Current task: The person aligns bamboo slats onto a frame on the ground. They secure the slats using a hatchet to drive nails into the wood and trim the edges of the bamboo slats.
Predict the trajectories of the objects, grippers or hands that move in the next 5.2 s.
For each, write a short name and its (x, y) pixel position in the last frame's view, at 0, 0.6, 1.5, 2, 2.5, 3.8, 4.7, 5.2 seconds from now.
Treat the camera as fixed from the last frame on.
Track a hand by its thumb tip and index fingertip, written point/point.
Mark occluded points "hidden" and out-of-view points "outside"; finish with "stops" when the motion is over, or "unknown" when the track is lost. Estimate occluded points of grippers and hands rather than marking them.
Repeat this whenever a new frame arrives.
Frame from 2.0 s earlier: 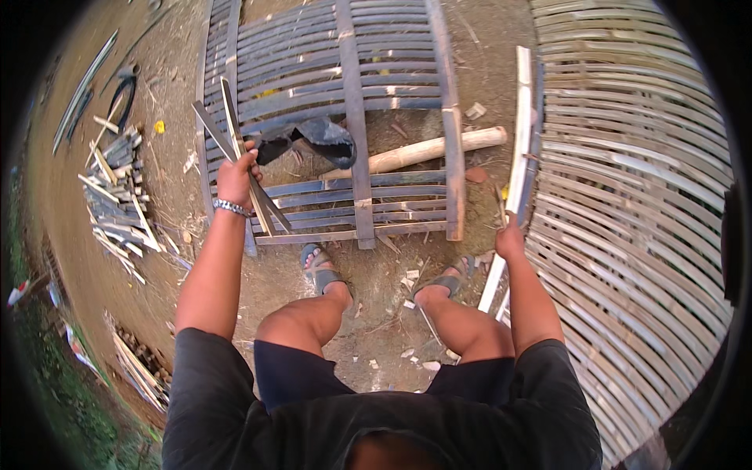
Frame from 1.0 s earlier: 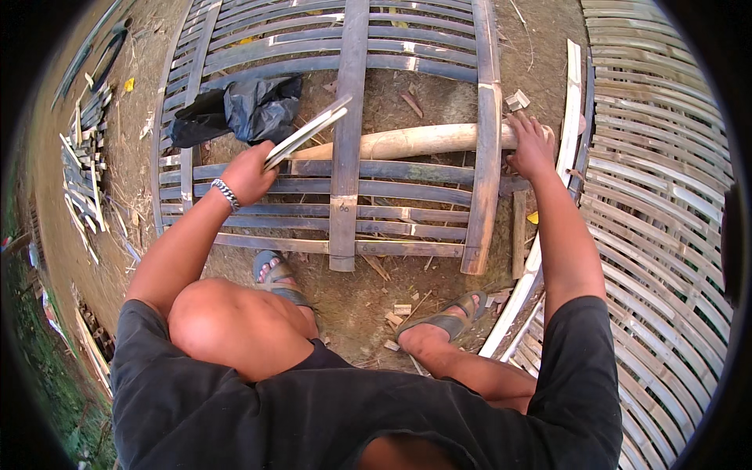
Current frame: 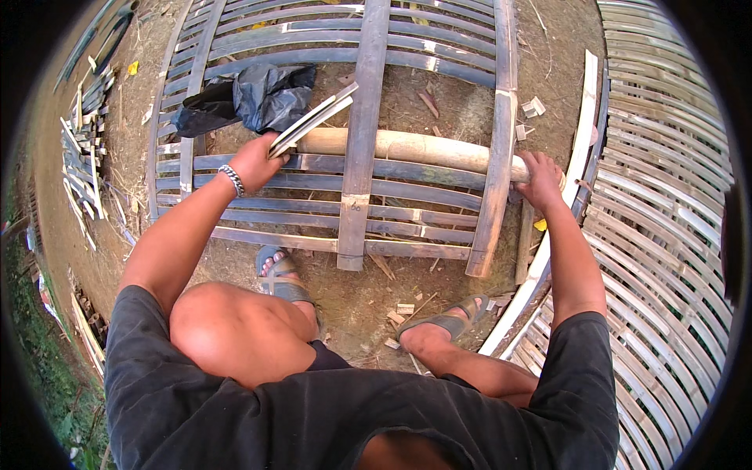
dark bamboo slat with a pale node: (300, 128) (299, 133) (289, 140) (419, 181) (341, 206) (433, 187) (485, 160) (442, 154)
pair of short bamboo slats: (300, 133) (299, 137) (277, 150) (405, 183) (329, 228) (412, 209) (394, 288) (418, 276)
thick pale bamboo log: (409, 147) (420, 149) (432, 144) stops
thin pale bamboo sliver: hidden hidden hidden (493, 203) (466, 215) (486, 295) stops
left hand: (286, 157)/(281, 148) (283, 161)/(280, 151) (299, 162)/(299, 159) (417, 202)/(425, 192) (354, 244)/(353, 229) (440, 219)/(444, 203) (395, 301)/(405, 281) (363, 174)/(325, 161)
right hand: (519, 187)/(520, 154) (519, 181)/(523, 149) (580, 211)/(578, 217) (518, 273)/(532, 260) (454, 165)/(446, 160) (451, 274)/(447, 240) (502, 218)/(508, 202) (494, 179)/(485, 158)

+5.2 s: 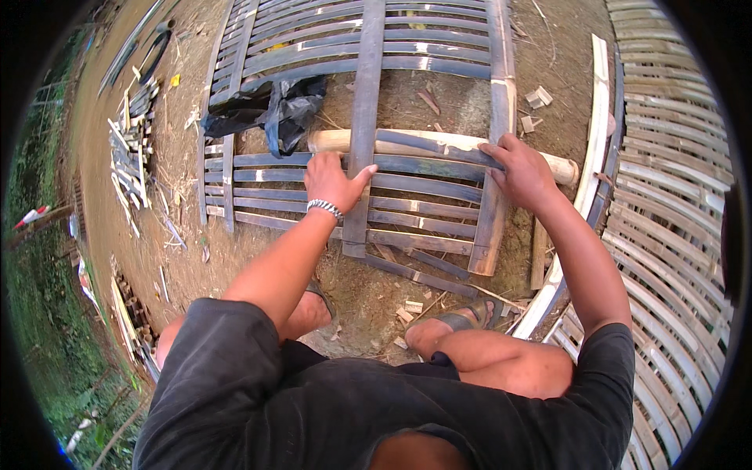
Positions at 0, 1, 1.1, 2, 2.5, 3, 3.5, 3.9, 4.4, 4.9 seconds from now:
dark bamboo slat with a pale node: (441, 148) (437, 148) (436, 147) (396, 140) (397, 145) (404, 144) (408, 146) (411, 145) stops
left hand: (370, 170)/(336, 160) (321, 172)/(296, 143) (319, 173)/(295, 144) (315, 174)/(293, 152) (312, 175)/(290, 154) (312, 174)/(288, 152) (317, 173)/(294, 149) (317, 174)/(294, 147) (323, 171)/(297, 151) (337, 166)/(307, 147)
right hand: (496, 171)/(485, 149) (498, 167)/(482, 146) (494, 166)/(479, 146) (445, 150)/(428, 134) (443, 153)/(429, 139) (456, 150)/(443, 138) (446, 151)/(441, 139) stops

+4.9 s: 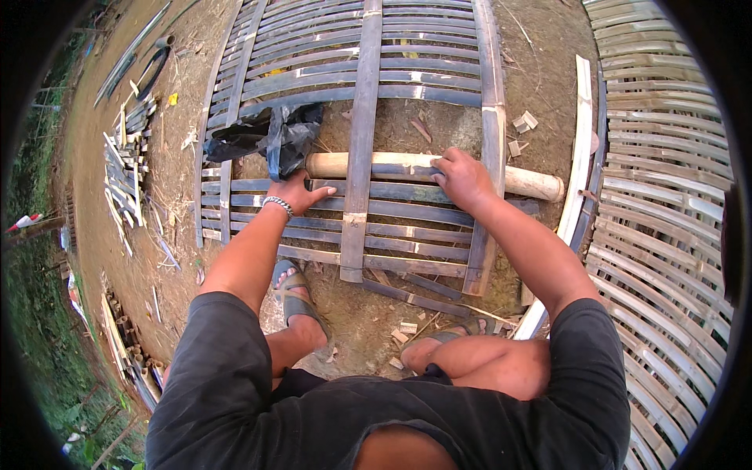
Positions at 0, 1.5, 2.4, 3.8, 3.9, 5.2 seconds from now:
dark bamboo slat with a pale node: (407, 172) (423, 170) (421, 171) (421, 174) (421, 174) (399, 172)
left hand: (332, 193)/(302, 174) (345, 168)/(327, 161) (364, 163)/(342, 158) (362, 164)/(342, 146) (362, 165)/(341, 147) (462, 192)/(445, 160)
right hand: (438, 178)/(435, 164) (502, 168)/(513, 150) (486, 179)/(489, 172) (484, 189)/(484, 157) (484, 190)/(483, 157) (476, 188)/(478, 155)

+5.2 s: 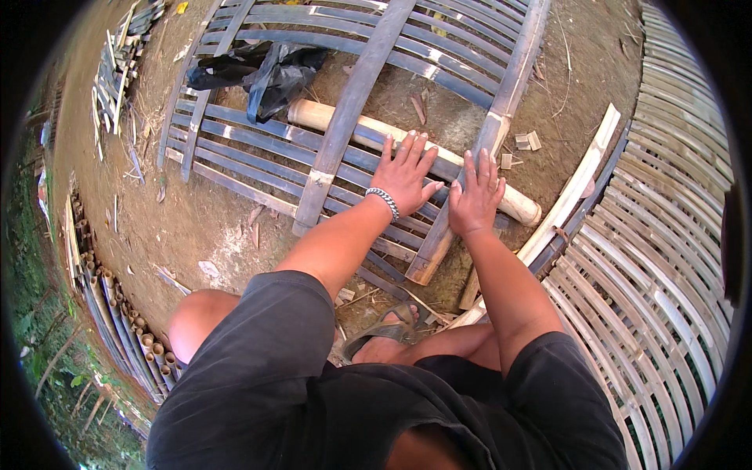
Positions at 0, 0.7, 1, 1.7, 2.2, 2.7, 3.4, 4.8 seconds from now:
left hand: (438, 183)/(432, 146) (439, 184)/(434, 141) (438, 184)/(433, 143) (433, 177)/(438, 150) (430, 174)/(443, 154) (431, 173)/(444, 152) (446, 181)/(445, 147) (445, 201)/(445, 143)
right hand: (454, 184)/(468, 153) (452, 180)/(490, 155) (451, 181)/(490, 157) (450, 188)/(487, 164) (447, 201)/(493, 191) (424, 239)/(431, 244) (431, 235)/(437, 240) (439, 233)/(442, 237)

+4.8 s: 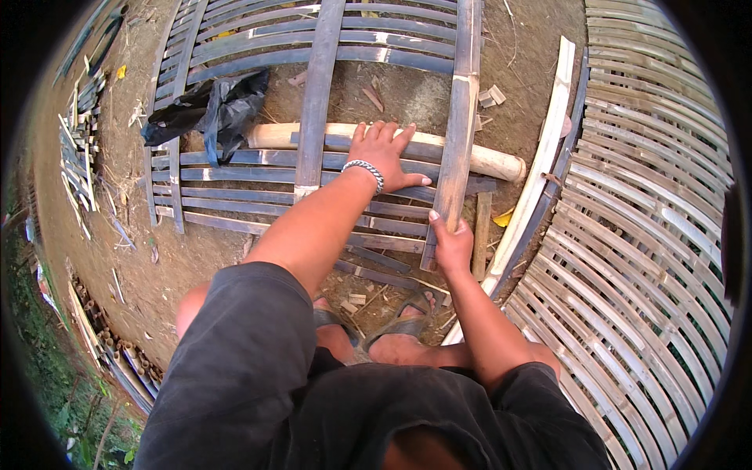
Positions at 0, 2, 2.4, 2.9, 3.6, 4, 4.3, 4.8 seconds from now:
left hand: (425, 180)/(408, 124) (314, 150)/(284, 140) (320, 148)/(289, 142) (317, 144)/(287, 141) (317, 146)/(286, 144) (317, 146)/(286, 144) (316, 143)/(288, 143) (312, 141)/(288, 142)
right hand: (429, 214)/(433, 216) (419, 148)/(442, 120) unknown

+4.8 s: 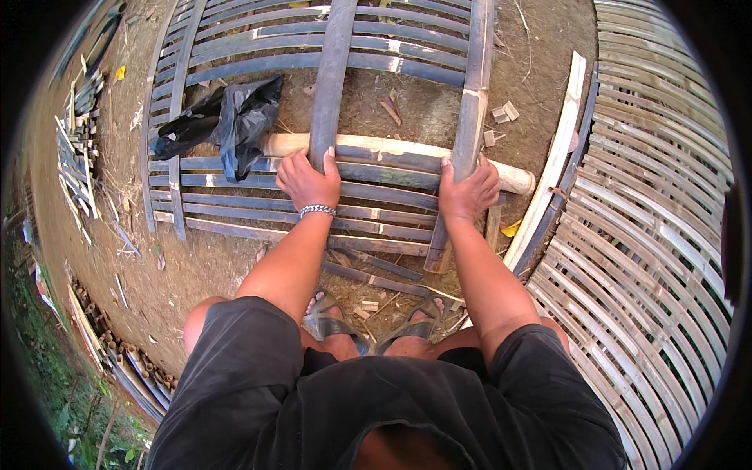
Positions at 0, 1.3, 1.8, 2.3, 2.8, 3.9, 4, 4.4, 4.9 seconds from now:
dark bamboo slat with a pale node: (378, 156) (339, 194) stops
black plastic bag: (226, 122) (226, 122) (248, 101) stops
left hand: (329, 152)/(304, 151) (330, 156)/(313, 148) (331, 156)/(313, 146) (334, 169)/(312, 155) (348, 163)/(330, 150) (325, 157)/(315, 149) (327, 157)/(317, 149) (323, 154)/(319, 151) (321, 151)/(317, 148)
right hand: (444, 164)/(484, 159) (274, 153)/(267, 136) (245, 94)/(250, 92) (239, 104)/(238, 107) (260, 69)/(256, 78) (344, 149)/(341, 144) (340, 149)/(338, 143) (337, 153)/(338, 140) (497, 206)/(503, 195)

